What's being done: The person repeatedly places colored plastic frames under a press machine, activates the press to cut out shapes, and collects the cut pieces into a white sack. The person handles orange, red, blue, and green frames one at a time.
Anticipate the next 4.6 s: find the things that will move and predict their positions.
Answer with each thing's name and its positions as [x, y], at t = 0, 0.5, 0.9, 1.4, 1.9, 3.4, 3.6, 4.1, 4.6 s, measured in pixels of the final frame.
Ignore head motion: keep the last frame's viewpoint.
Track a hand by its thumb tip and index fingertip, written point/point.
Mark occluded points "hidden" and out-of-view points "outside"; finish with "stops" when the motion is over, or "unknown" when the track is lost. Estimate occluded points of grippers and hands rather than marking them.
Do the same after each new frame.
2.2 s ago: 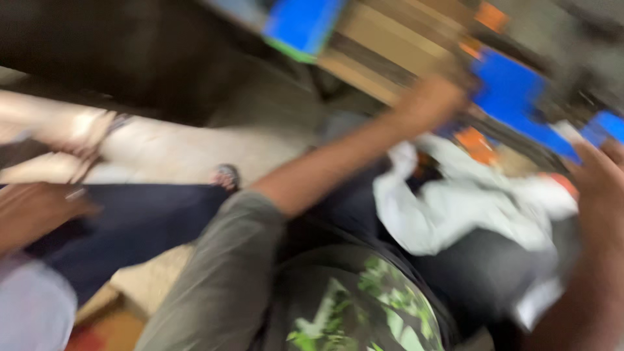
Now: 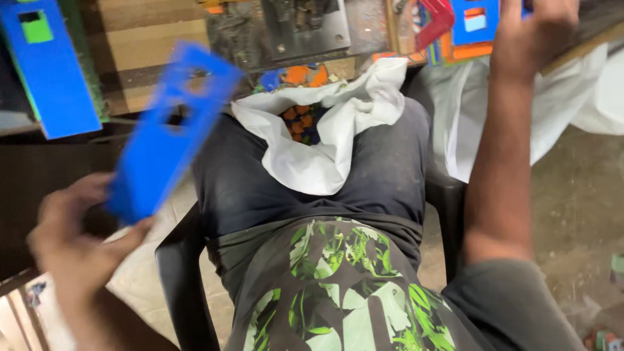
blue plastic frame: [527, 8] outside stops
blue plastic frame: [174, 132] [293, 75] [289, 53] [291, 43] [290, 39] [310, 126] [265, 125] [327, 38] [313, 18]
left hand: [151, 215]/[102, 197] [247, 114]/[225, 81] [247, 95]/[218, 56] [247, 95]/[223, 65] [240, 81]/[222, 56] [309, 97]/[299, 88] [270, 140]/[261, 120] [288, 87]/[274, 57] [271, 70]/[250, 44]
right hand: [507, 0]/outside [362, 88]/[356, 65] [358, 75]/[357, 49] [362, 63]/[358, 46] [362, 60]/[355, 44] [339, 124]/[338, 109] [356, 125]/[354, 108] [406, 67]/[404, 44] [387, 47]/[385, 29]

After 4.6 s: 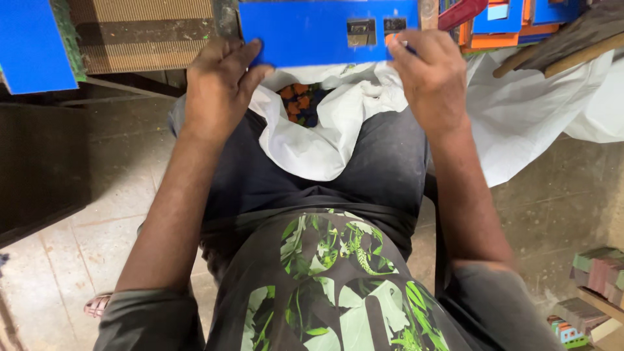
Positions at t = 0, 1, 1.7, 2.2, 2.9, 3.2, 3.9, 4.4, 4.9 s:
blue plastic frame: [327, 32] [330, 15] [329, 10] [327, 14] [317, 14] [327, 40] [535, 124] [513, 18] [545, 32]
blue plastic frame: [29, 39] [29, 39] [29, 39] [29, 39] [29, 39] [29, 39] [42, 50] [13, 39] [339, 84]
left hand: [272, 73]/[253, 43] [265, 39]/[253, 4] [265, 38]/[253, 4] [265, 39]/[249, 4] [262, 40]/[246, 9] [269, 51]/[256, 19] [75, 94]/[27, 88] [69, 138]/outside [263, 127]/[258, 72]
right hand: [392, 65]/[393, 48] [386, 32]/[396, 14] [448, 34]/[450, 33] [473, 35]/[486, 18] [375, 47]/[374, 16] [376, 51]/[369, 41] [500, 203]/[525, 169] [494, 11]/[518, 7] [393, 114]/[395, 85]

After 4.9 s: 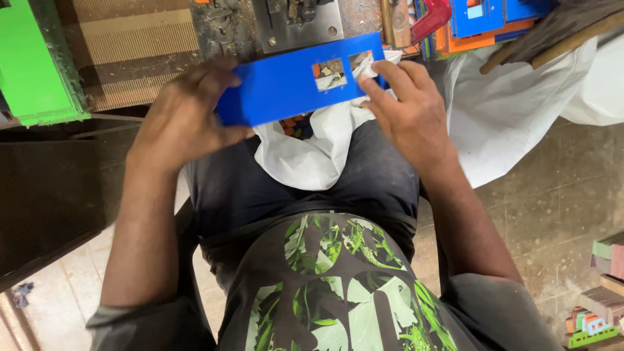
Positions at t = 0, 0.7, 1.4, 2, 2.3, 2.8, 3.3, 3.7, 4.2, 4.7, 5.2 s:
blue plastic frame: [300, 80] [307, 49] [304, 23] [302, 15] [300, 17] [306, 16] [327, 5] [326, 7] [320, 14] [510, 88] [483, 12]
green plastic frame: [29, 59] [29, 59] [29, 59] [29, 59] [29, 59] [29, 59] [29, 59] [29, 59] [29, 59] [60, 67] [44, 73]
left hand: [245, 128]/[234, 77] [254, 97]/[232, 60] [240, 54]/[235, 34] [244, 44]/[235, 19] [239, 45]/[232, 18] [241, 43]/[232, 20] [265, 35]/[259, 15] [270, 35]/[262, 12] [261, 41]/[253, 21] [93, 89]/[48, 91] [84, 157]/[35, 155]
right hand: [367, 106]/[363, 79] [367, 77]/[370, 54] [369, 41]/[372, 28] [371, 32]/[377, 18] [374, 33]/[380, 20] [375, 26]/[379, 10] [412, 25]/[411, 19] [411, 30]/[411, 16] [392, 32]/[386, 17] [515, 164]/[529, 148] [466, 16]/[486, 13]

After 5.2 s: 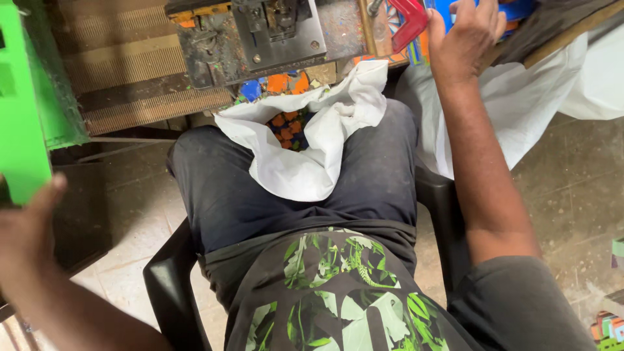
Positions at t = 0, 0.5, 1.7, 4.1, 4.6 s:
green plastic frame: [18, 107] [265, 89] [287, 52] [281, 29] [275, 35]
left hand: [63, 185]/[17, 186] [223, 146]/[206, 89] [246, 101]/[220, 64] [240, 65]/[214, 27] [238, 65]/[214, 28]
right hand: [435, 16]/[454, 12] [340, 114]/[337, 82] [357, 78]/[354, 54] unknown

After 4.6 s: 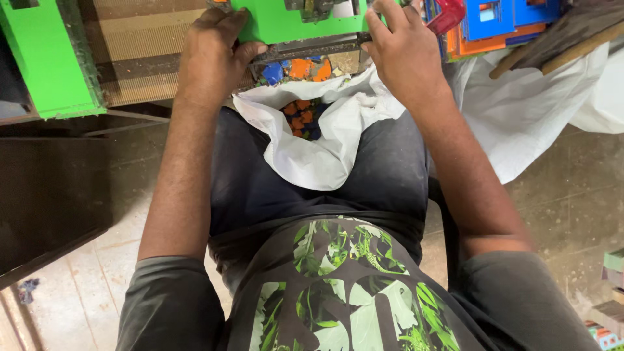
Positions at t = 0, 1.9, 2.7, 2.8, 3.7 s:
green plastic frame: [304, 21] hidden [481, 8] stops
green plastic frame: [49, 57] [97, 95] [319, 55] [319, 51] [297, 25]
left hand: [263, 50]/[242, 10] [105, 185]/[55, 159] [265, 94]/[260, 50] [265, 90]/[260, 45] [254, 61]/[240, 30]

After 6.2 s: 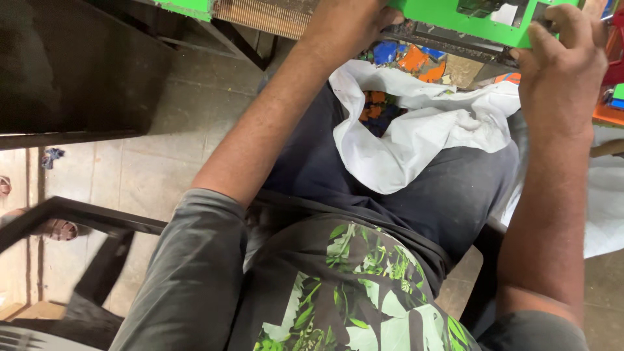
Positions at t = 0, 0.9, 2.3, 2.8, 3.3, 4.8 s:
green plastic frame: [478, 14] outside outside outside hidden hidden
green plastic frame: [185, 5] [208, 18] [329, 98] [450, 128] [509, 95] [517, 132]
left hand: [398, 18]/[390, 5] [202, 20]/[188, 16] [249, 139]/[239, 96] [337, 158]/[342, 109] [386, 117]/[399, 74] [378, 130]/[376, 98]
right hand: [524, 70]/[535, 45] [600, 251]/outside [618, 88]/[621, 97] unknown

